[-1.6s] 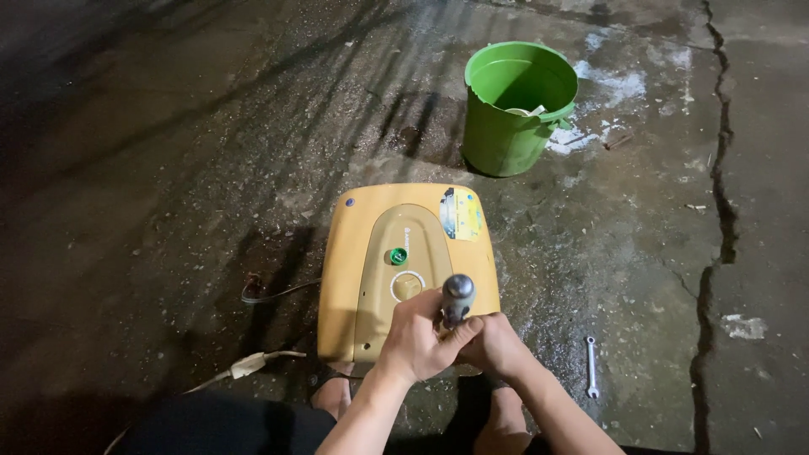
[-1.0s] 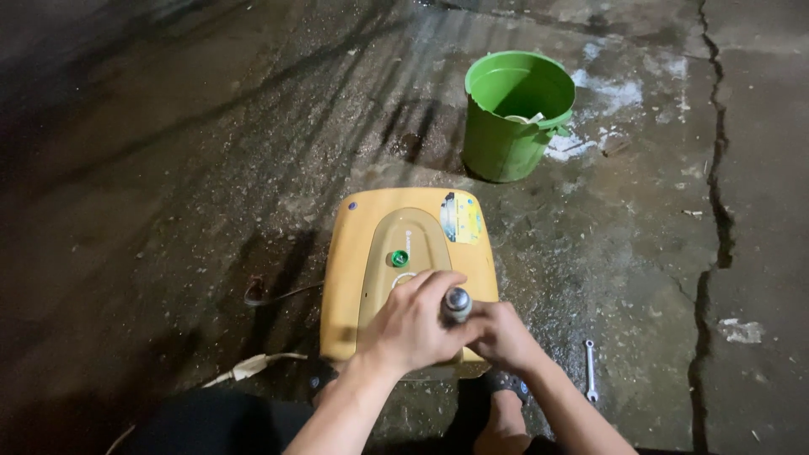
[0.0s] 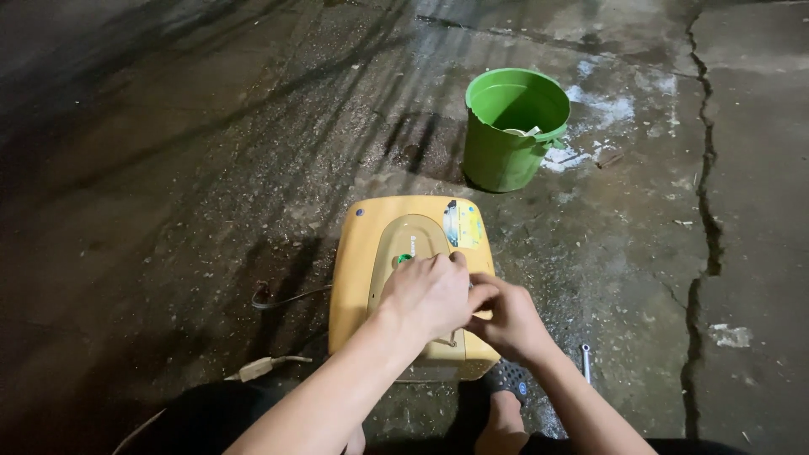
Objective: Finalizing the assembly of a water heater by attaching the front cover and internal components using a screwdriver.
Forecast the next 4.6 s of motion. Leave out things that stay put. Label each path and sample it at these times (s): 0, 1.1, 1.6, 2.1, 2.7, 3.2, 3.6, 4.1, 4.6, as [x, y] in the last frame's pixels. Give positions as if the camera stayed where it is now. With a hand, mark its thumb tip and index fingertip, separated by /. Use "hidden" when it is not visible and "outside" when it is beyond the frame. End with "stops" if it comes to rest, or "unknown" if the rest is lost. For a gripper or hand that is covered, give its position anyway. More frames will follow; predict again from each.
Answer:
left hand: [489, 287]/[452, 282] [489, 305]/[473, 275] [487, 300]/[470, 282] [483, 307]/[479, 296] [485, 296]/[468, 279] [476, 299]/[476, 286] [485, 300]/[483, 281] [488, 305]/[470, 278] [481, 304]/[479, 287]
right hand: [456, 324]/[458, 289] [461, 316]/[460, 295] [456, 320]/[465, 282] [455, 334]/[441, 297] [455, 330]/[462, 282] [456, 327]/[446, 293] [457, 327]/[456, 293] [457, 323]/[468, 288] [450, 330]/[444, 294]

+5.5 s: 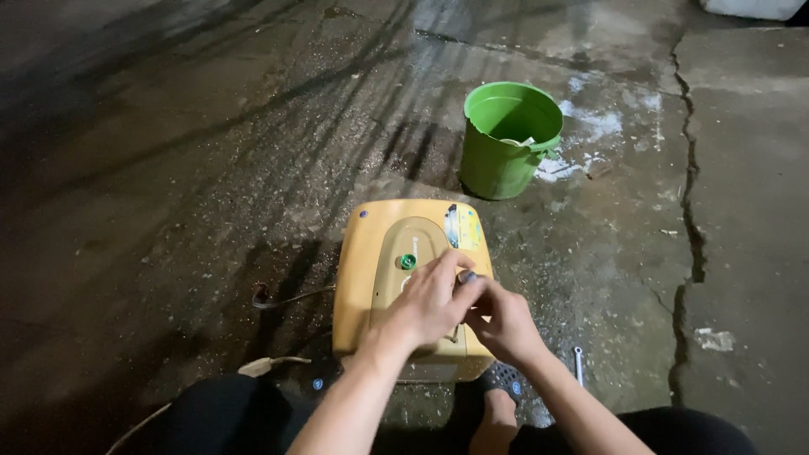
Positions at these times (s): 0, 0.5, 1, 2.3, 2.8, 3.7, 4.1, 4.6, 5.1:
small white screw cap: hidden hidden hidden hidden hidden [368, 320] [386, 339] [382, 361] hidden
left hand: [489, 286]/[476, 277] [484, 289]/[467, 283] [478, 290]/[463, 282] [495, 297]/[476, 281] [440, 263]/[442, 254] [369, 324]/[380, 316] [383, 341]/[395, 333] [391, 375]/[385, 356] [378, 338]/[375, 325]
right hand: [463, 317]/[469, 295] [460, 320]/[466, 287] [446, 321]/[451, 285] [457, 319]/[460, 298] [453, 316]/[482, 297] [454, 315]/[475, 288] [458, 316]/[459, 283] [448, 302]/[470, 275] [449, 289]/[466, 275]

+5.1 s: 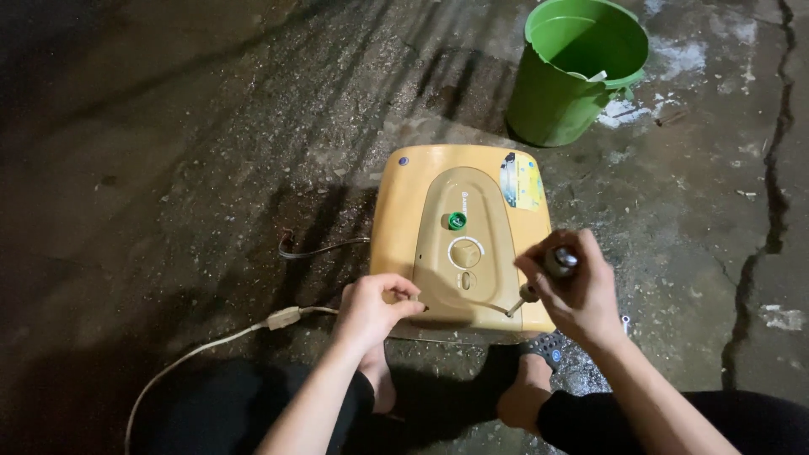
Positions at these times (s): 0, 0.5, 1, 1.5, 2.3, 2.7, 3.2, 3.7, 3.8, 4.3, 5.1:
small white screw cap: hidden hidden hidden hidden [531, 429] outside hidden hidden hidden hidden hidden
left hand: [420, 310]/[417, 294] [423, 311]/[424, 306] [420, 306]/[420, 305] [421, 311]/[414, 305] [510, 439]/[576, 402] [478, 377]/[621, 433] [434, 250]/[453, 241] [455, 214]/[466, 216] [462, 209]/[464, 213] [460, 227]/[467, 217] [523, 310]/[516, 297]
right hand: [513, 265]/[537, 249] [519, 279]/[525, 246] [517, 278]/[525, 242] [523, 281]/[529, 241] [515, 271]/[532, 234] [534, 268]/[530, 235] [534, 270]/[532, 232] [530, 272]/[531, 233] [532, 273]/[535, 234] [517, 275]/[549, 249] [543, 293]/[525, 260]

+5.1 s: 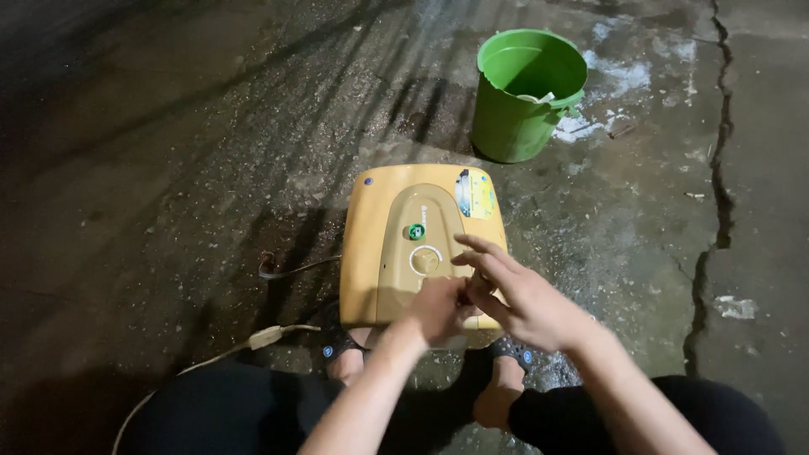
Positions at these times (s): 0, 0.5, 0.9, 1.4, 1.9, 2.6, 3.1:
screwdriver with metal-capped handle: [477, 289] [472, 281] [471, 280] [476, 279] [470, 278] [489, 275] [670, 223]
left hand: [476, 313]/[471, 301] [475, 298]/[472, 284] [460, 300]/[467, 274] [449, 287]/[457, 287] [448, 282]/[450, 269] [450, 300]/[456, 293] [462, 319]/[466, 322]
right hand: [472, 289]/[458, 262] [464, 289]/[478, 258] [466, 284]/[464, 280] [474, 283]/[462, 255] [457, 269]/[461, 249] [470, 278]/[468, 282] [672, 204]/[641, 225]

